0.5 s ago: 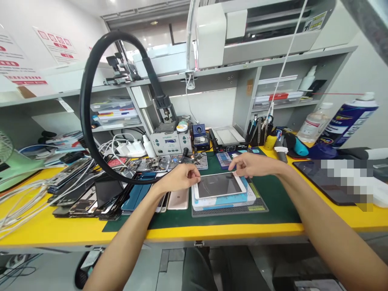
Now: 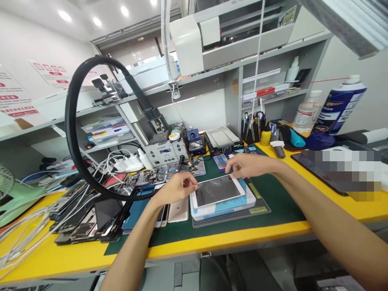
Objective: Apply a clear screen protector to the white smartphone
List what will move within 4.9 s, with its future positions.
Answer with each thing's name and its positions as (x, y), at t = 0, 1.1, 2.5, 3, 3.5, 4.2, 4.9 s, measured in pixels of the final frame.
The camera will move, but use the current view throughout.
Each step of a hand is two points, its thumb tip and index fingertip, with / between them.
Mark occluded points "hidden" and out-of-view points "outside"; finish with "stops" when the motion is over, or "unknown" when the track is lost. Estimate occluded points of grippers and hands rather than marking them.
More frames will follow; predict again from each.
dark gray squeegee card: (285, 136) (285, 136) (285, 136) (285, 136) (285, 136) (282, 137) (248, 167)
left hand: (197, 187)/(195, 188) (201, 187)/(196, 189) (191, 181)/(189, 183) (187, 172)/(187, 173) (189, 174)/(190, 175) (191, 176)/(192, 177) (193, 175)/(194, 177)
right hand: (232, 179)/(228, 175) (235, 180)/(228, 175) (249, 147)/(247, 147) (272, 131)/(272, 125) (287, 125)/(296, 123) (278, 133)/(285, 130) (257, 164)/(257, 152)

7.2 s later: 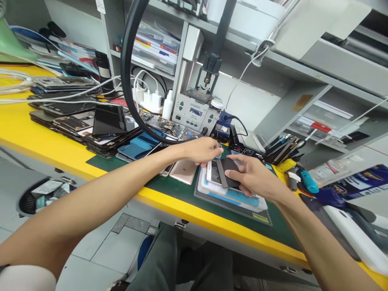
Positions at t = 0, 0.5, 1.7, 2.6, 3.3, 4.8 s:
dark gray squeegee card: (229, 173) (219, 172) (225, 174) (217, 162) (215, 160) (245, 171)
clear screen protector: (218, 171) hidden (223, 177) (219, 174) (218, 172) (230, 178)
left hand: (225, 152)/(217, 158) (227, 147)/(215, 156) (225, 143)/(215, 155) (227, 135)/(217, 156) (227, 134)/(210, 158) (233, 146)/(214, 163)
right hand: (224, 173)/(225, 158) (219, 170)/(217, 154) (237, 174)/(225, 175) (226, 164)/(217, 165) (223, 162)/(216, 164) (245, 175)/(244, 175)

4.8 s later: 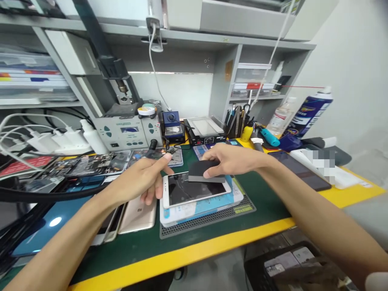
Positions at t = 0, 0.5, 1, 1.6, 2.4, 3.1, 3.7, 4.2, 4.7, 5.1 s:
dark gray squeegee card: (205, 171) (205, 176) (206, 185) (213, 175) (180, 192) (201, 179) (183, 193) (185, 189) (182, 189) (178, 196)
left hand: (175, 156)/(172, 180) (175, 158)/(173, 177) (176, 157)/(173, 178) (176, 160)/(174, 175) (173, 160)/(178, 177) (177, 162)/(178, 184) (176, 160)/(180, 180) (176, 160)/(179, 184) (176, 160)/(175, 194) (176, 160)/(175, 193)
right hand: (205, 178)/(207, 175) (205, 183)/(212, 181) (208, 190)/(215, 186) (211, 183)/(224, 171) (177, 203)/(190, 194) (195, 184)/(195, 177) (173, 195)/(191, 194) (175, 195)/(192, 190) (172, 194)/(184, 194) (172, 201)/(181, 203)

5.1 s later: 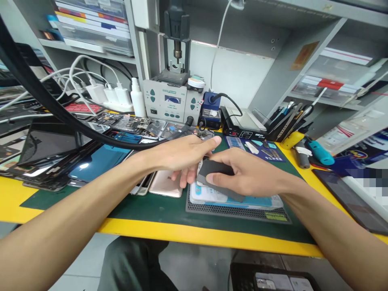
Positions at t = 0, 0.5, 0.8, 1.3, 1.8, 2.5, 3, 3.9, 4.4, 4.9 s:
dark gray squeegee card: (218, 178) (230, 170) (223, 170) (215, 168) (226, 171) (225, 171) (225, 172) stops
left hand: (226, 141)/(208, 175) (225, 142)/(210, 163) (225, 140)/(208, 161) (219, 146)/(207, 169) (219, 153)/(206, 167) (218, 151)/(206, 167) (218, 152)/(209, 167) (217, 144)/(211, 165) stops
right hand: (210, 181)/(219, 186) (221, 170)/(235, 173) (216, 172)/(226, 175) (212, 172)/(220, 180) (219, 169)/(231, 175) (218, 168)/(229, 173) (218, 168)/(230, 174) (215, 170)/(228, 176) (213, 172)/(223, 177) (213, 174)/(223, 179)

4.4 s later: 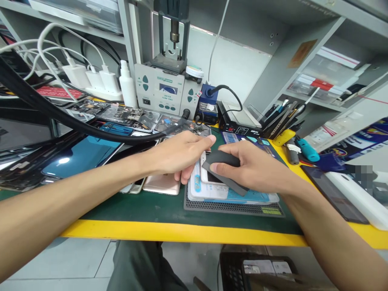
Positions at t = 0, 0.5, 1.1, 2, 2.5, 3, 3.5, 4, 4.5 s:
left hand: (219, 139)/(211, 160) (219, 138)/(211, 159) (220, 140)/(210, 163) (221, 141)/(207, 164) (222, 145)/(203, 166) (219, 144)/(200, 167) (221, 145)/(200, 167) (223, 141)/(201, 165) (223, 137)/(212, 159)

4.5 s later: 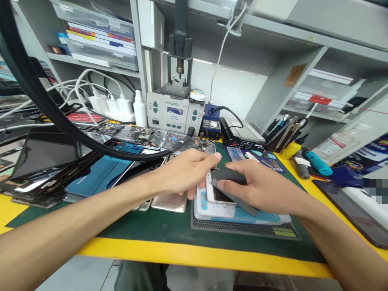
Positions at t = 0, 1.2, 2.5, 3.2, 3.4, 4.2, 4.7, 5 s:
dark gray squeegee card: (232, 186) (224, 190) (257, 178) (233, 178) (229, 180) (247, 180) (244, 180) (243, 180)
left hand: (226, 155)/(217, 175) (225, 156)/(209, 178) (226, 156)/(211, 180) (224, 157)/(209, 178) (224, 157)/(208, 178) (226, 166)/(208, 179) (226, 166)/(211, 181) (227, 168)/(212, 181)
right hand: (220, 184)/(227, 192) (210, 186)/(225, 196) (239, 169)/(262, 177) (217, 171)/(225, 181) (213, 172)/(220, 182) (229, 170)/(247, 178) (227, 169)/(242, 180) (227, 169)/(243, 180)

